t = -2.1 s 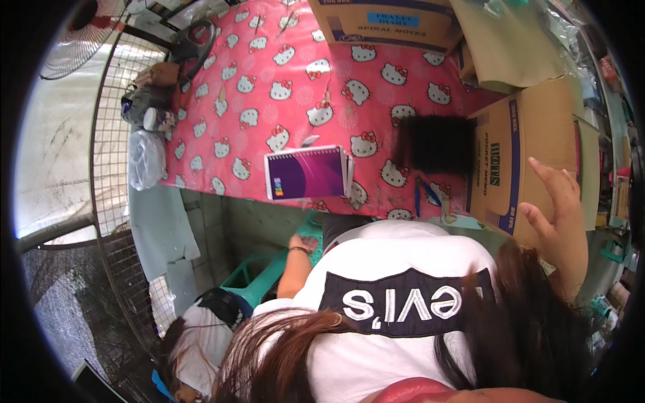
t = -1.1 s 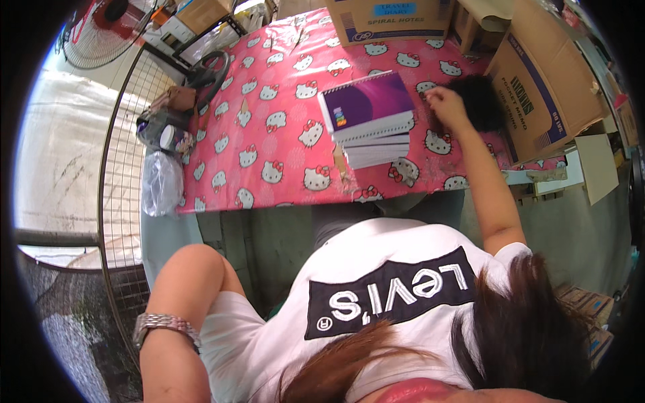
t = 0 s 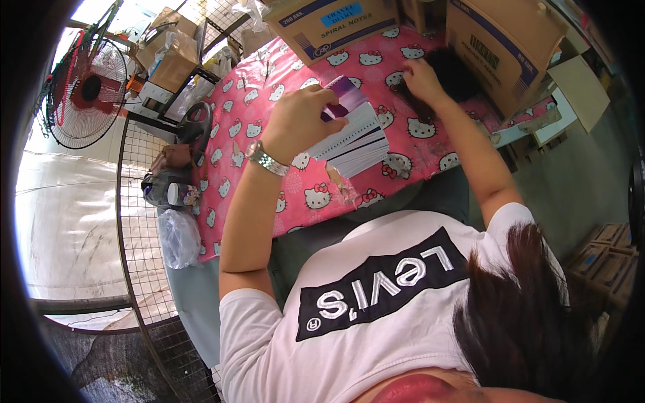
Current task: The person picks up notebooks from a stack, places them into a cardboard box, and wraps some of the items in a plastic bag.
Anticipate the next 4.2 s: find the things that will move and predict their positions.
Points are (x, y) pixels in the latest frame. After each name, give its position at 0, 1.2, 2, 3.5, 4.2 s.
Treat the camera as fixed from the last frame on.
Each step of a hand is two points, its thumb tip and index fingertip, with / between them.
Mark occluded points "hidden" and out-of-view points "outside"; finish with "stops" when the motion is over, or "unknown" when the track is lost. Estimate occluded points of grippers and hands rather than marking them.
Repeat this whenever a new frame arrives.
purple spiral notebook: (341, 99) (336, 106) (313, 104) (328, 103) (326, 104)
black spiral coil: hidden (370, 99) (359, 67) (356, 69) (340, 76)
left hand: (343, 122)/(334, 106) (334, 113)/(331, 108) (266, 116)/(255, 100) (326, 93)/(320, 84) (326, 91)/(321, 84)
right hand: (406, 74)/(405, 65) (374, 91)/(365, 97) (343, 95)/(339, 83) (348, 72)/(336, 64) (353, 85)/(339, 75)

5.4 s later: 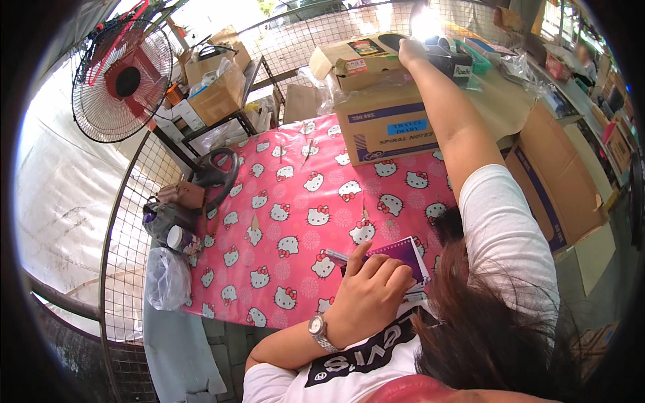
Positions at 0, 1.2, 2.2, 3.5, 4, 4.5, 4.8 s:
purple spiral notebook: (391, 260) (401, 277) (391, 274) (400, 263) (402, 256) (395, 251) (295, 277)
blue-handled pliers: (479, 286) (479, 286) (479, 286) (475, 283) (426, 351) (453, 359) (455, 297)
dark green rubber pad: (391, 41) (421, 239) (410, 246) (495, 213) stops
black spiral coil: hidden (405, 239) (387, 237) (386, 223) (384, 226) (377, 227) hidden
left hand: (405, 283)/(408, 271) (400, 251)/(385, 234) (366, 242)/(355, 230) (345, 242)/(346, 232) (356, 247)/(357, 237) (346, 254)/(342, 244) (279, 284)/(276, 279)
right hand: (402, 47)/(402, 45) (418, 246)/(406, 230) (399, 240)/(380, 228) (460, 281)/(472, 267) (387, 302)/(391, 269) (406, 306)/(400, 269) (436, 285)/(440, 267)

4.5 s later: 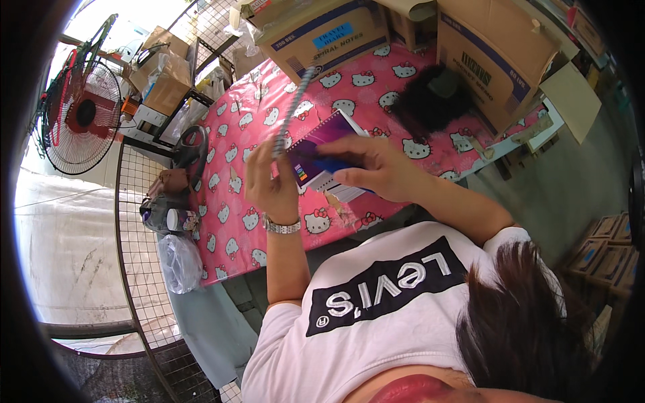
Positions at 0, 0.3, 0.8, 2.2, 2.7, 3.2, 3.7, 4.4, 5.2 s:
purple spiral notebook: (293, 113) (274, 205) (297, 227) stops
purple spiral notebook: (322, 139) (322, 139) (322, 139) (348, 147) (341, 145) (333, 149) (331, 143) (335, 145) (331, 150)
blue-handled pliers: (333, 163) (410, 164) (413, 173) stops
left hand: (276, 145)/(266, 136) (264, 218)/(262, 215) (323, 158)/(308, 144) (312, 147)/(313, 138) (308, 146)/(305, 131) (302, 136)/(298, 124) (293, 124)/(292, 121) (299, 133)/(298, 127) (297, 137)/(295, 130)
right hand: (344, 171)/(328, 140) (410, 169)/(408, 151) (400, 124)/(400, 119) (348, 114)/(342, 119) (327, 110)/(331, 116) (334, 135)/(333, 116) (326, 129)/(327, 111) (390, 155)/(390, 136) (404, 164)/(401, 153)

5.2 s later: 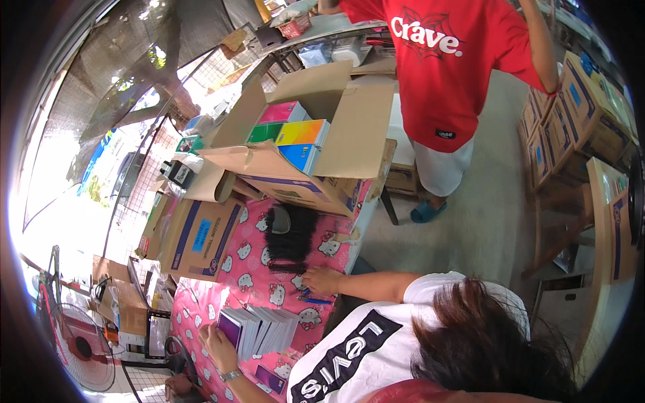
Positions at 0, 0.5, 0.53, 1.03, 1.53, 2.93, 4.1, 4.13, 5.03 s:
purple spiral notebook: (230, 330) (230, 330) (230, 330) (230, 330) (230, 330) (285, 324) (211, 332) (211, 335) (208, 316)
blue-handled pliers: (313, 297) (313, 297) (313, 297) (313, 297) (313, 297) hidden (195, 319) (192, 329) (203, 325)
left hand: (216, 330)/(214, 325) (201, 325)/(200, 317) (198, 324)/(196, 316) (201, 309)/(200, 289) unknown
right hand: (311, 290)/(304, 284) (311, 291)/(307, 284) (311, 291)/(307, 284) (313, 289)/(311, 284) (311, 287)/(310, 283) (331, 301)/(319, 306) (226, 328)/(220, 317) (223, 336)/(215, 326) (217, 120)/(222, 113)

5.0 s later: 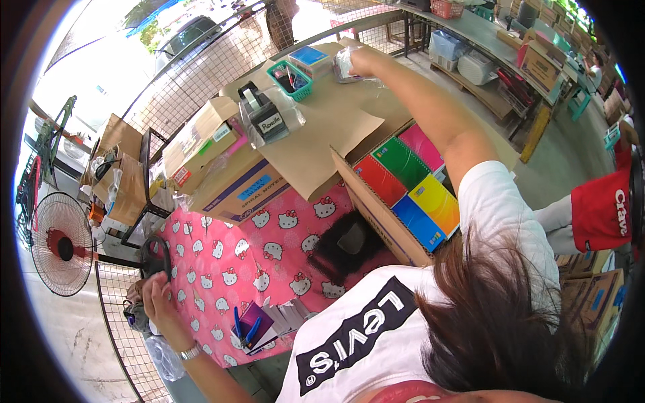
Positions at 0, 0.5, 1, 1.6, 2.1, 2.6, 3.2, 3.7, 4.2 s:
clear plastic bag of covers: (349, 64) (347, 68) (346, 74) (353, 63) (356, 63) (355, 64) (339, 107) (341, 101) (338, 106)
left hand: (158, 281)/(163, 272) (320, 100)/(319, 100) (316, 78)/(333, 81) (347, 52)/(335, 55) (359, 87)/(322, 57) (363, 90)/(328, 64) (339, 139)/(322, 112) (338, 132)/(317, 110) (341, 134)/(312, 113)
right hand: (345, 76)/(354, 70) (332, 68)/(336, 71) (335, 87)/(328, 78) (343, 70)/(339, 64) (360, 61)/(361, 65) (363, 60)/(357, 59) (333, 117)/(322, 102) (335, 110)/(327, 104) (338, 118)/(337, 105)

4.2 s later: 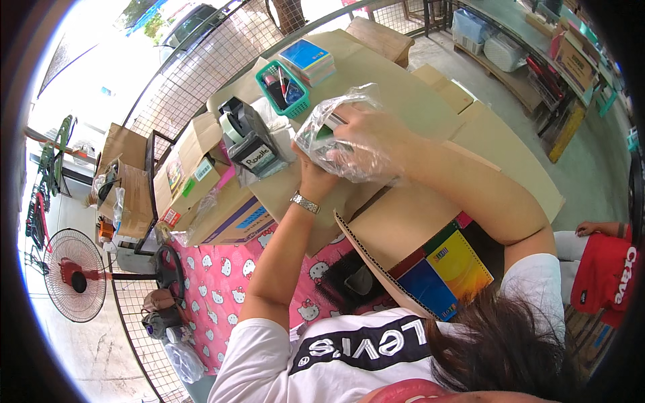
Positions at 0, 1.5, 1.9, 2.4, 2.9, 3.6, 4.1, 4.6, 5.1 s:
blue-handled pliers: hidden hidden hidden hidden hidden (251, 367) (251, 367) (251, 367) (244, 351)
clear plastic bag of covers: (341, 136) (368, 93) (368, 95) (368, 103) (368, 103) (368, 103) hidden hidden hidden
green notebook cover: (324, 131) (358, 104) (510, 62) (605, 231) (606, 254) hidden hidden hidden hidden
left hand: (350, 159)/(312, 131) (323, 91)/(335, 97) (320, 88)/(331, 89) (199, 139)/(211, 110) (100, 346)/(80, 291) unknown
right hand: (341, 153)/(341, 133) (371, 107)/(372, 100) (538, 103)/(541, 93) (596, 258)/(601, 255) (591, 274)/(600, 273) (501, 353)/(504, 317) (476, 385)/(491, 364) (287, 387)/(278, 386) (252, 345)/(250, 338)

